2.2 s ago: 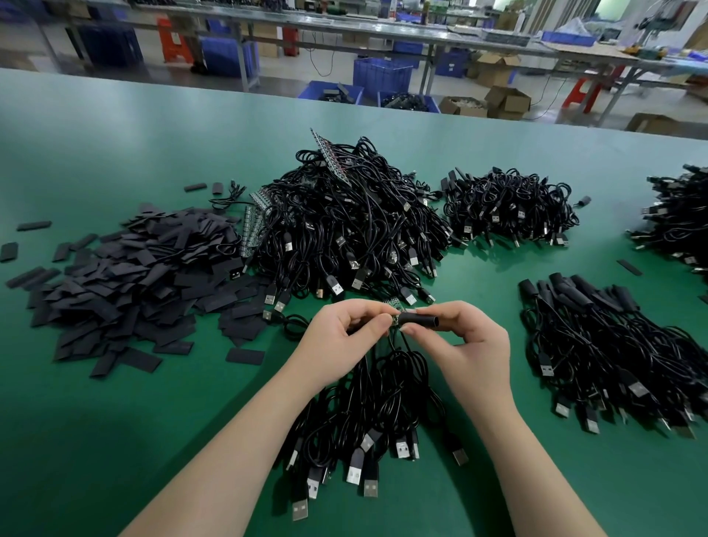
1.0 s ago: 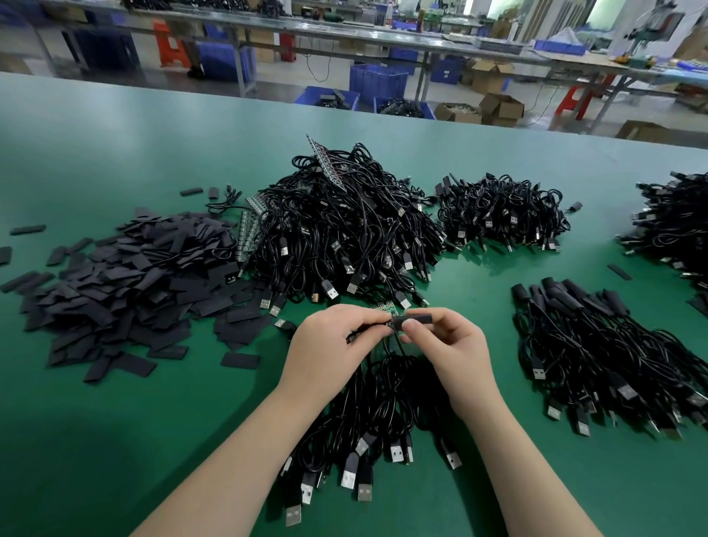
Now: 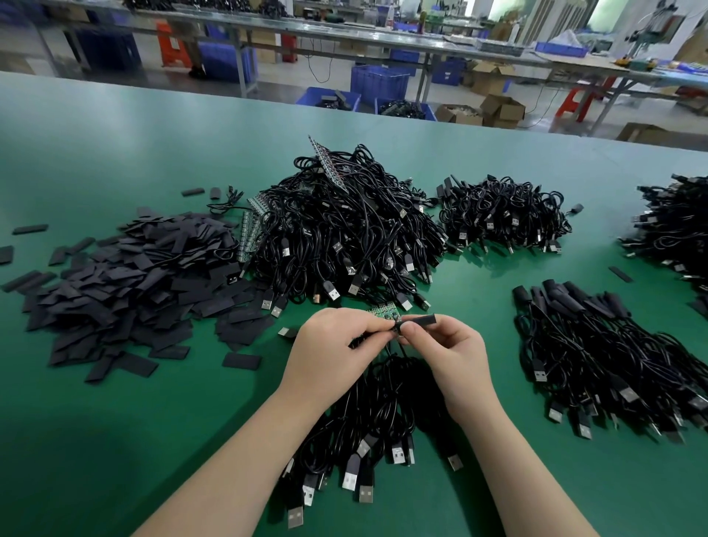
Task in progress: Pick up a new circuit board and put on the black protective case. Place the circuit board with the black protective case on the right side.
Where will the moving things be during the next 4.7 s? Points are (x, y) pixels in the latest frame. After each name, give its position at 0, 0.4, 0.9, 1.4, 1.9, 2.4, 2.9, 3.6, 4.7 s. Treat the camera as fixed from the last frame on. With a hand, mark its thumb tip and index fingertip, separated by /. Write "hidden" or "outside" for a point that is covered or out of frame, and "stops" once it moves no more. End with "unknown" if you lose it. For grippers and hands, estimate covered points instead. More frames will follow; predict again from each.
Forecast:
black protective sleeve: (417, 321) (408, 322) (397, 309) (404, 314) (409, 313) (446, 308) hidden hidden hidden
small circuit board with black USB cable: (374, 331) (375, 330) (369, 321) (373, 324) (381, 325) (414, 315) hidden hidden hidden
left hand: (389, 333)/(394, 320) (383, 329)/(390, 314) (376, 321)/(379, 299) (380, 326)/(391, 291) (382, 330)/(394, 300) (400, 336)/(376, 273) (385, 319)/(363, 290) (389, 310)/(389, 294) (386, 305)/(386, 306)
right hand: (400, 327)/(398, 321) (391, 327)/(391, 312) (399, 321)/(410, 285) (388, 325)/(384, 317) (384, 328)/(389, 337) (415, 312)/(405, 310) (574, 292)/(596, 301) (398, 316)/(400, 305) (399, 320)/(400, 324)

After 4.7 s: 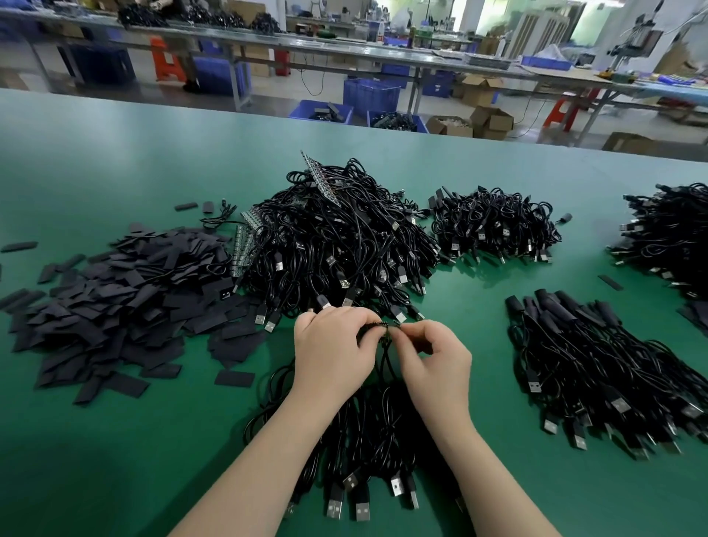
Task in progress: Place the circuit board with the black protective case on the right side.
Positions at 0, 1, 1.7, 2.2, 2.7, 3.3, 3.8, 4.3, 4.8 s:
black protective sleeve: (234, 379) (234, 379) (234, 379) (299, 325) (375, 262) (422, 315) (399, 330) (398, 331) (395, 336)
small circuit board with black USB cable: hidden (416, 282) hidden hidden (363, 319) (365, 322) (360, 330) (366, 341) (362, 343)
circuit board strip with bunch of USB cables: (361, 423) (345, 432) stops
left hand: (379, 319)/(380, 319) (395, 293)/(390, 252) (370, 340)/(371, 332) unknown
right hand: (393, 333)/(393, 337) (452, 273)/(454, 270) (351, 327)/(344, 294) (233, 383)/(227, 362) (370, 275)/(366, 261) (421, 312)/(421, 320) (395, 332)/(398, 311) (393, 330)/(396, 315) (384, 340)/(387, 331)

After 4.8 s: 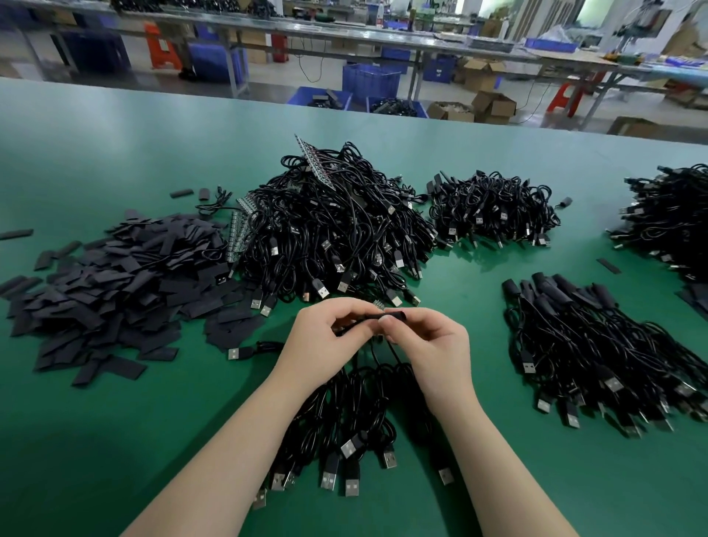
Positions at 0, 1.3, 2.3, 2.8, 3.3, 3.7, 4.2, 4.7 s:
black protective sleeve: (389, 318) (404, 308) (409, 308) (407, 308) (404, 306) (409, 309) (406, 307) (398, 309)
left hand: (381, 321)/(388, 310) (367, 315)/(372, 301) (375, 319)/(374, 288) (376, 320)/(375, 291) (375, 318)/(373, 287) (373, 318)/(372, 291) (374, 320)/(365, 289) (379, 323)/(376, 295)
right hand: (378, 322)/(381, 312) (395, 310)/(399, 303) (405, 309)/(404, 302) (401, 311)/(405, 302) (399, 309)/(402, 304) (402, 308)/(407, 309) (403, 307)/(405, 305) (393, 311)/(396, 308)

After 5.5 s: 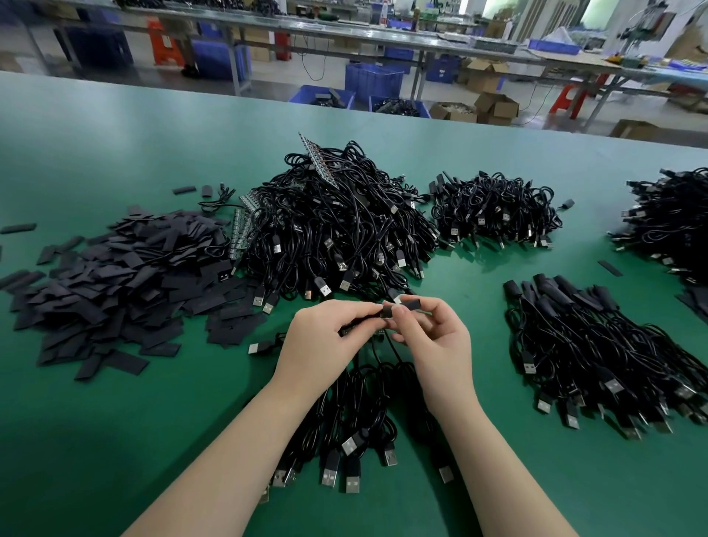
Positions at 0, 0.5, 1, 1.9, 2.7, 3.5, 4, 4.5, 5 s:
right hand: (394, 309)/(398, 302) (394, 310)/(399, 308) (391, 310)/(395, 307) (386, 316)/(391, 312) (383, 319)/(390, 307) (387, 309)/(384, 320) (386, 308)/(384, 319) (394, 302)/(388, 313) (381, 315)/(379, 300)

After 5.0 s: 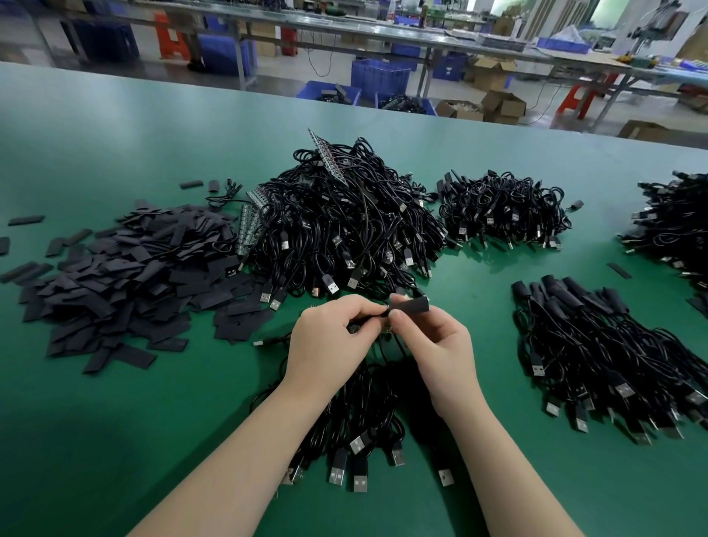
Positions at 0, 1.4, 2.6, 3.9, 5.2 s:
left hand: (378, 319)/(387, 308) (376, 314)/(388, 307) (380, 312)/(386, 299) (380, 312)/(385, 294) (389, 318)/(390, 305)
right hand: (390, 314)/(388, 299) (389, 314)/(391, 308) (397, 308)/(398, 293) (404, 309)/(411, 282) (413, 303)/(420, 285)

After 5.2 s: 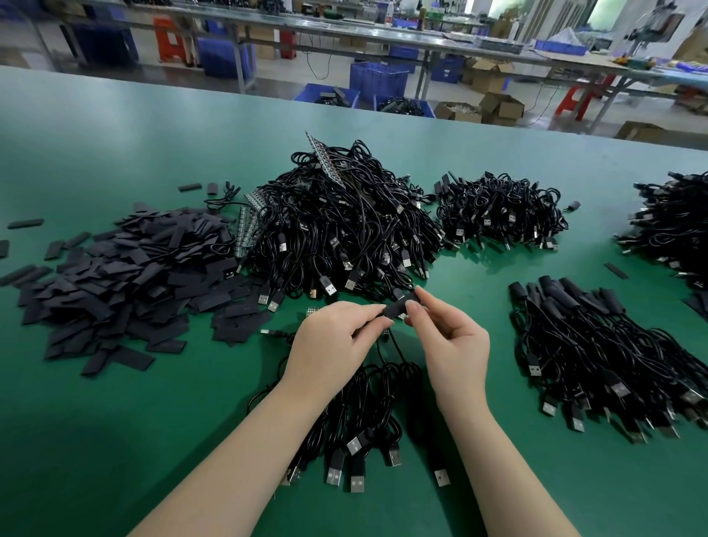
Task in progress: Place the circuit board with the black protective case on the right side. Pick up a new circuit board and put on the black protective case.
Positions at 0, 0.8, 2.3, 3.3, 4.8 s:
black protective sleeve: (398, 307) (394, 301) (625, 202) hidden hidden
small circuit board with black USB cable: (368, 323) (364, 317) (554, 255) hidden hidden
small circuit board with black USB cable: (414, 403) (414, 403) (414, 403) (398, 381) (429, 301)
left hand: (386, 319)/(387, 306) (380, 312)/(384, 299) (360, 302)/(362, 280) (369, 312)/(368, 304) (367, 289)/(363, 253)
right hand: (410, 304)/(416, 287) (410, 310)/(409, 288) (558, 239)/(549, 248) (380, 317)/(377, 310) (458, 234)/(464, 231)

